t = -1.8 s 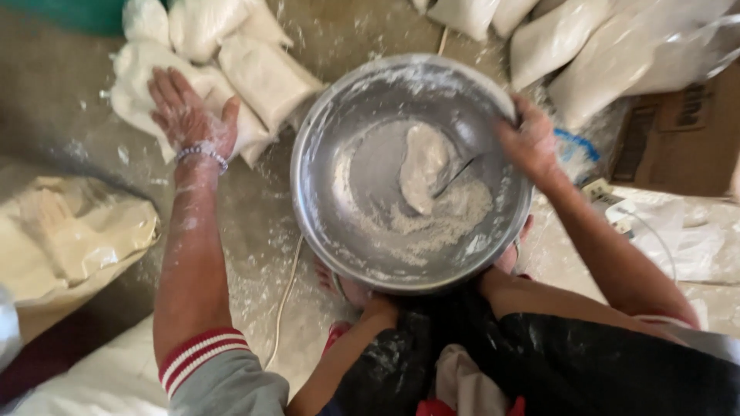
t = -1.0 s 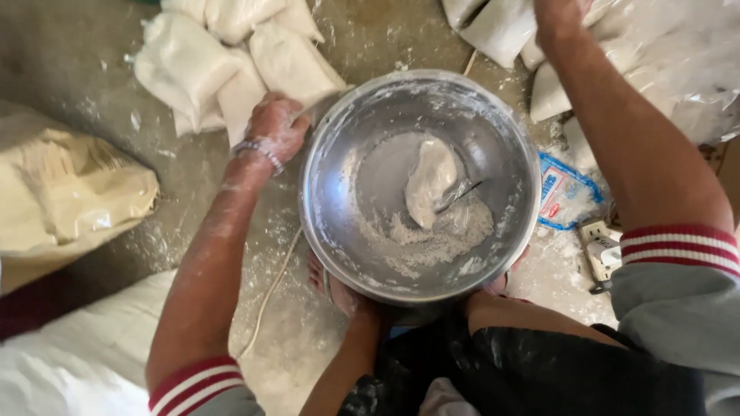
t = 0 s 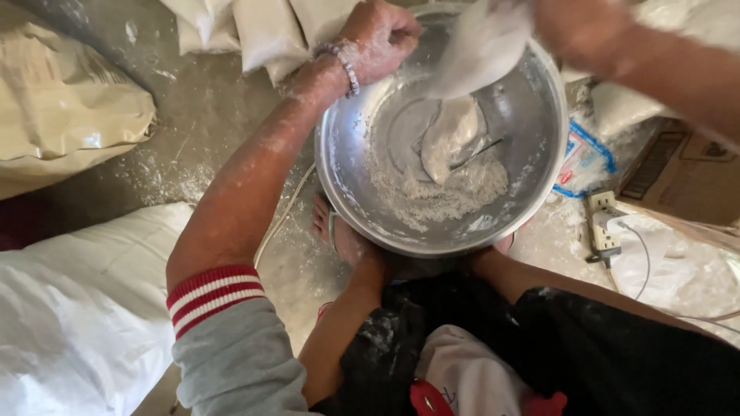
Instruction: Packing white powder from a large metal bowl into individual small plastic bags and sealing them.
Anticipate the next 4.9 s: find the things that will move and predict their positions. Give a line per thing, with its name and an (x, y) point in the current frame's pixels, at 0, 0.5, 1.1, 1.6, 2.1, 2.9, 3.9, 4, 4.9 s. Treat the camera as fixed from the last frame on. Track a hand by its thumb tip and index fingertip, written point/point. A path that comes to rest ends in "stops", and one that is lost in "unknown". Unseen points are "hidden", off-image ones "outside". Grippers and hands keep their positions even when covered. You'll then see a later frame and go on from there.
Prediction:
small clear plastic bag of white powder: (479, 51) (435, 89) (453, 94) (476, 110) (460, 102) (456, 91) (465, 86) (464, 84) (449, 94)
left hand: (411, 40)/(414, 51) (431, 74)/(438, 56) (438, 78)/(440, 71) (445, 112)/(448, 108) (438, 87)/(457, 75) (414, 80)/(422, 87) (422, 72)/(437, 67) (420, 73)/(436, 64) (448, 83)/(447, 76)

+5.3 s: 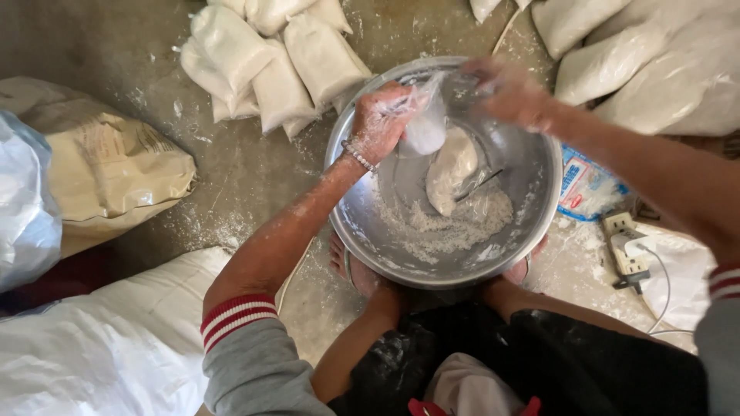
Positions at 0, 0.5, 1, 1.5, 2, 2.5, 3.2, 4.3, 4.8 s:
small clear plastic bag of white powder: (424, 125) (429, 118) (426, 126) (413, 127) (418, 144) (433, 132) (426, 144) (423, 149) (425, 155)
left hand: (422, 104)/(421, 90) (426, 88)/(434, 86) (430, 97)/(434, 97) (487, 154)/(497, 149) (395, 150)/(395, 150) (392, 151)/(391, 161) (445, 168)/(441, 183) (417, 134)/(430, 146) (418, 125)/(429, 132)
right hand: (459, 110)/(453, 70) (401, 143)/(403, 117) (409, 143)/(416, 146) (398, 139)/(401, 136) (401, 152)/(405, 142) (412, 140)/(412, 134) (422, 146)/(418, 150) (434, 153)/(427, 152) (429, 155)/(421, 157)

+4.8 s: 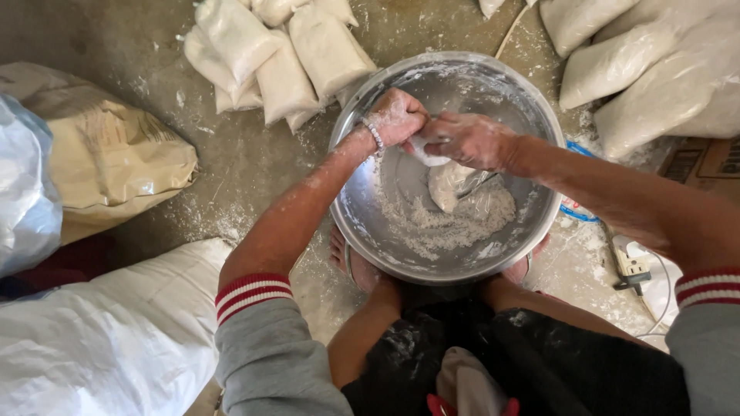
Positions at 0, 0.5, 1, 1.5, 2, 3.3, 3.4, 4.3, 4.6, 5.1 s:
left hand: (423, 120)/(433, 128) (408, 127)/(415, 125) (417, 132)/(413, 129) (407, 115)/(410, 122) (397, 115)/(398, 113) (425, 131)/(430, 116) (423, 135)/(425, 120) (428, 127)/(426, 113) (420, 125)/(425, 115) (420, 123)/(419, 123)
right hand: (433, 151)/(425, 153) (434, 128)/(429, 123) (433, 132)/(428, 125) (431, 128)/(425, 122) (438, 118)/(426, 119) (436, 122)/(430, 117) (434, 121)/(430, 116) (438, 117)/(430, 124) (433, 115)/(429, 122) (431, 122)/(429, 122)

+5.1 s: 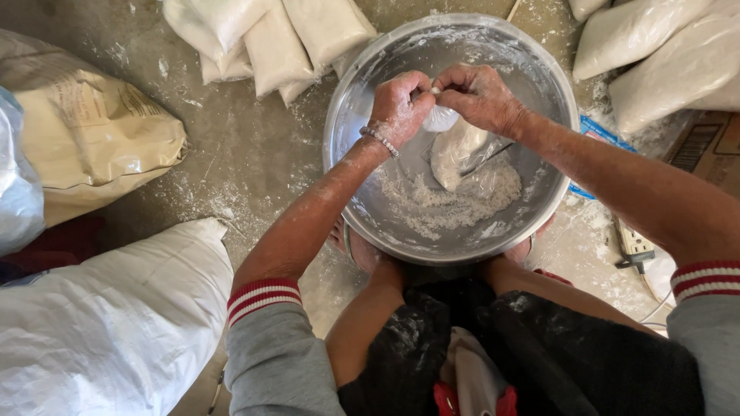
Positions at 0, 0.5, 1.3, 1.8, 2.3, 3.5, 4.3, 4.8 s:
left hand: (425, 98)/(423, 98) (434, 98)/(421, 113) (425, 92)/(426, 99) (430, 98)/(440, 84) (428, 91)/(422, 79) (427, 100)/(419, 108) (423, 99)/(419, 75) (422, 102)/(424, 91)

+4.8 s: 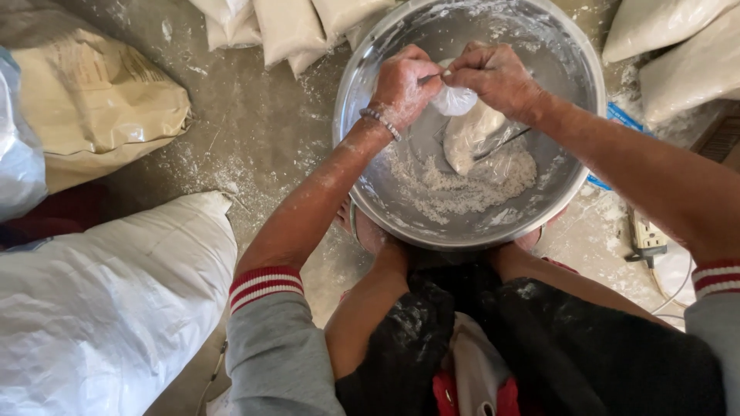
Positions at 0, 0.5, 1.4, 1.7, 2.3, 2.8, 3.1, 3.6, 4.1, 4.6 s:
small clear plastic bag of white powder: (454, 98) (458, 95) (457, 91) (459, 90) (454, 96) (435, 107) (429, 109) (428, 111) (437, 117) (443, 113)
left hand: (440, 80)/(443, 68) (447, 82)/(448, 86) (449, 80)/(441, 93) (444, 83)/(445, 81) (443, 84)/(442, 78) (423, 86)/(421, 66) (415, 87)/(414, 66) (411, 88)/(410, 64) (424, 124)/(418, 113) (445, 118)/(432, 122)
right hand: (446, 79)/(446, 82) (451, 74)/(451, 73) (447, 84)/(449, 76) (452, 83)/(453, 81) (445, 87)/(442, 73) (433, 90)/(435, 93) (427, 93)/(439, 104) (425, 98)/(428, 100) (431, 116)/(435, 110) (438, 117)/(439, 115)

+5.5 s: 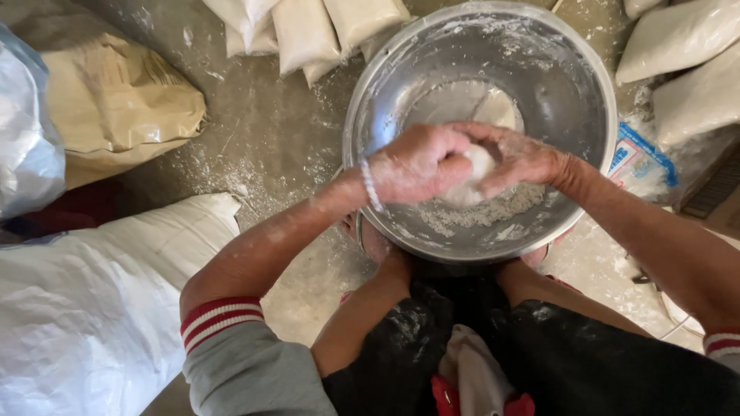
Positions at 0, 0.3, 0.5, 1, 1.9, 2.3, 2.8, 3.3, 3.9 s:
small clear plastic bag of white powder: (468, 171) (461, 152) (463, 156) (467, 165) (464, 152) (455, 156) (457, 155) (471, 192) (423, 71)
left hand: (474, 157)/(466, 177) (454, 91)/(446, 113) (450, 87)/(442, 103) (473, 157)/(453, 127) (483, 143)/(475, 127) (476, 137)/(460, 120) (468, 182)/(459, 159) (484, 226)/(475, 198) (438, 114)/(433, 65)
right hand: (468, 199)/(440, 144) (481, 193)/(445, 122) (462, 188)/(445, 130) (459, 173)/(454, 153) (443, 172)/(445, 147) (437, 187)/(438, 152) (451, 200)/(459, 163) (463, 175)/(474, 151) (492, 126)/(483, 123)

